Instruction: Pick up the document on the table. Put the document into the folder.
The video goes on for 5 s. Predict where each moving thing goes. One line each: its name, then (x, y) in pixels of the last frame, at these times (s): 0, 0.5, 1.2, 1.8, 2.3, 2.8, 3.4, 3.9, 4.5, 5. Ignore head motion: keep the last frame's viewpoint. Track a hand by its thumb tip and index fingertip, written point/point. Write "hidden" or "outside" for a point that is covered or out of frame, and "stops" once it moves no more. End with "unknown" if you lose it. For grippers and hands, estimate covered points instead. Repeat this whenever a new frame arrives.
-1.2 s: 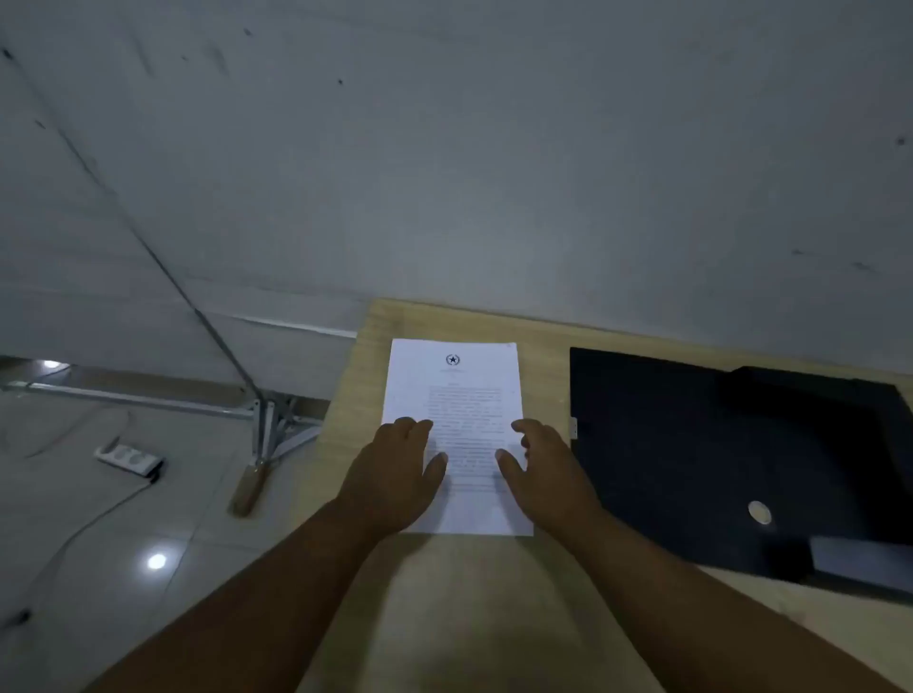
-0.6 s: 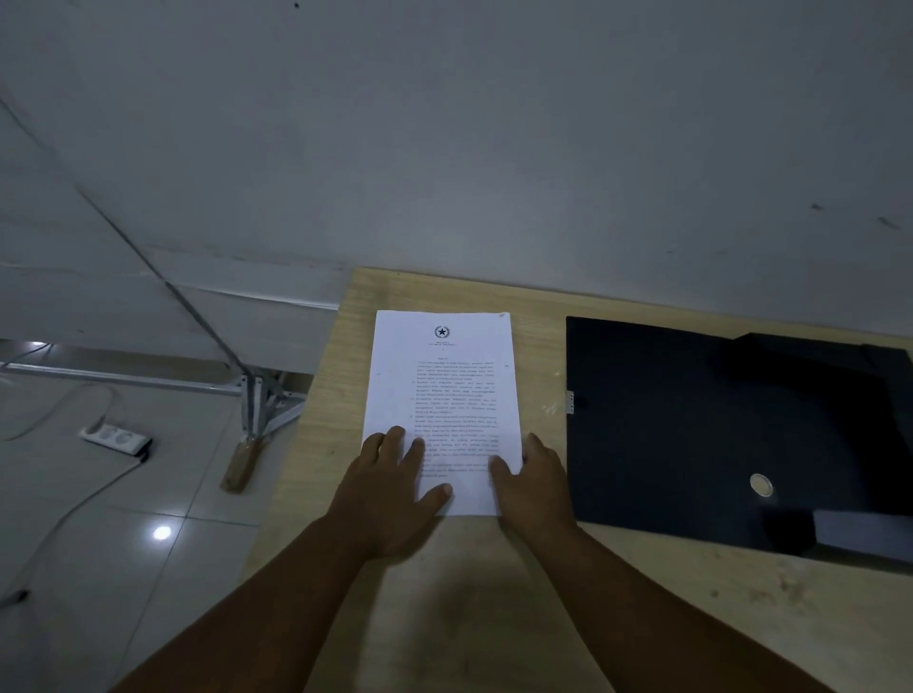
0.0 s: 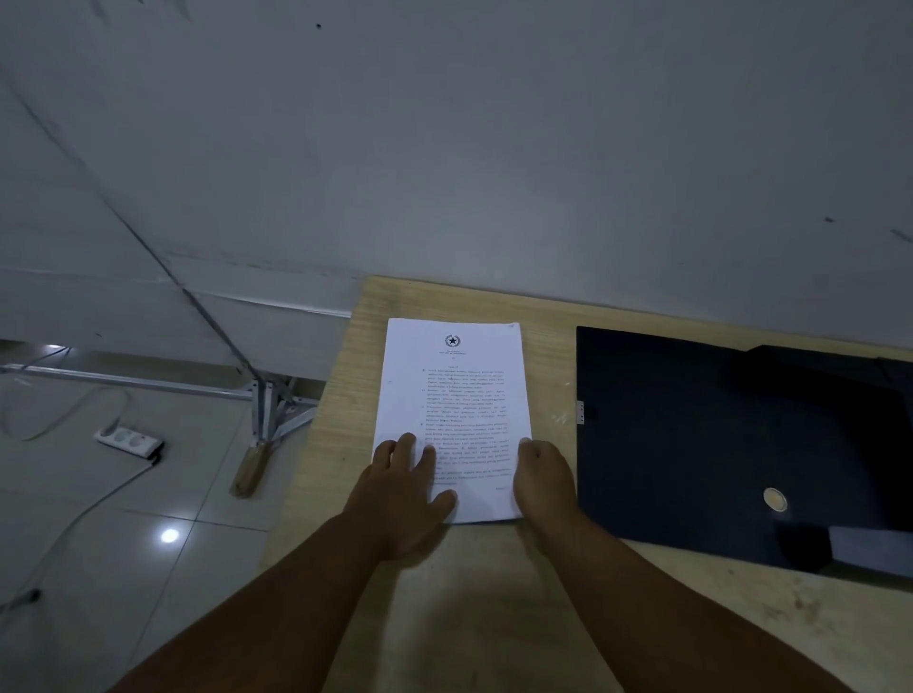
white printed document: (451, 419) (455, 417) (651, 422) (741, 416) (730, 445) (719, 434) (709, 437) (792, 445) (832, 437) (813, 424)
left hand: (456, 488)/(430, 441) (442, 462)/(430, 459) (561, 443)/(568, 423) (668, 443)/(668, 425) (656, 464)/(656, 450) (645, 454)/(644, 438) (639, 456)/(636, 439) (727, 458)/(707, 420) (767, 441)/(774, 459) (685, 435)/(667, 428)
right hand: (527, 443)/(512, 461) (532, 466)/(516, 455) (734, 477)/(714, 465) (906, 475)/(910, 456) outside (908, 509)/outside (898, 497)/outside outside (892, 477)/(892, 442) (847, 456)/(851, 426)

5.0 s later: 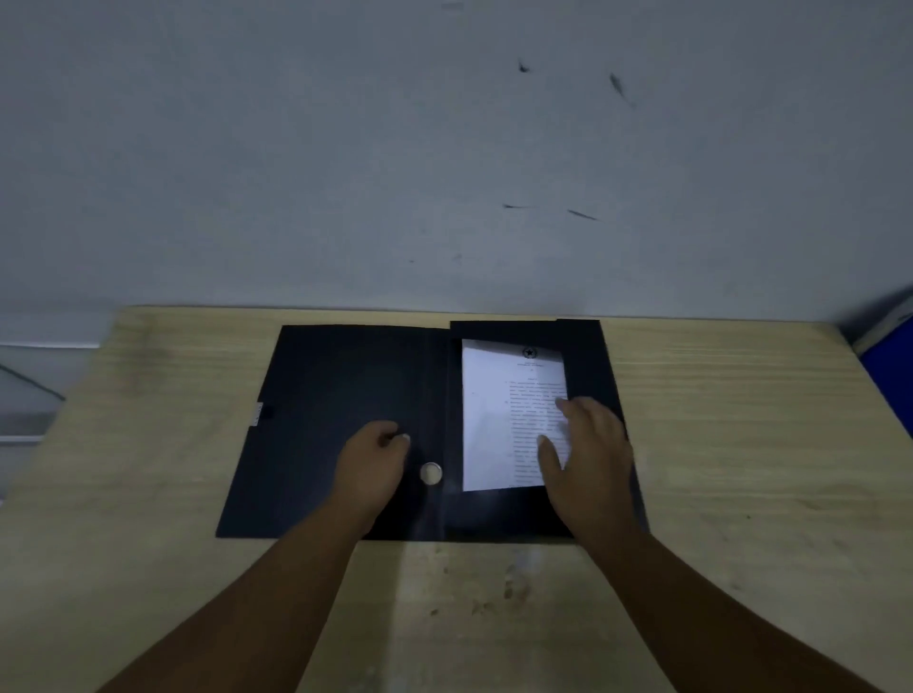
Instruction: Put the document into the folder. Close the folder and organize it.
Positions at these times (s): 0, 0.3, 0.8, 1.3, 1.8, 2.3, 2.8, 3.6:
black box folder: (437, 426) (437, 426) (437, 426) (445, 425) (490, 415) (544, 414) (527, 423) (516, 424)
left hand: (402, 437)/(400, 430) (282, 464)/(257, 456) (272, 446)/(244, 455) (224, 381)/(259, 408) (401, 337)/(439, 366) (541, 436)/(516, 391) (542, 462)/(515, 415) (513, 462)/(488, 422)
right hand: (542, 438)/(558, 406) (389, 466)/(398, 430) (309, 466)/(344, 440) (304, 418)/(339, 440) (440, 332)/(415, 359) (634, 409)/(625, 395) (617, 442)/(619, 412) (597, 453)/(607, 412)

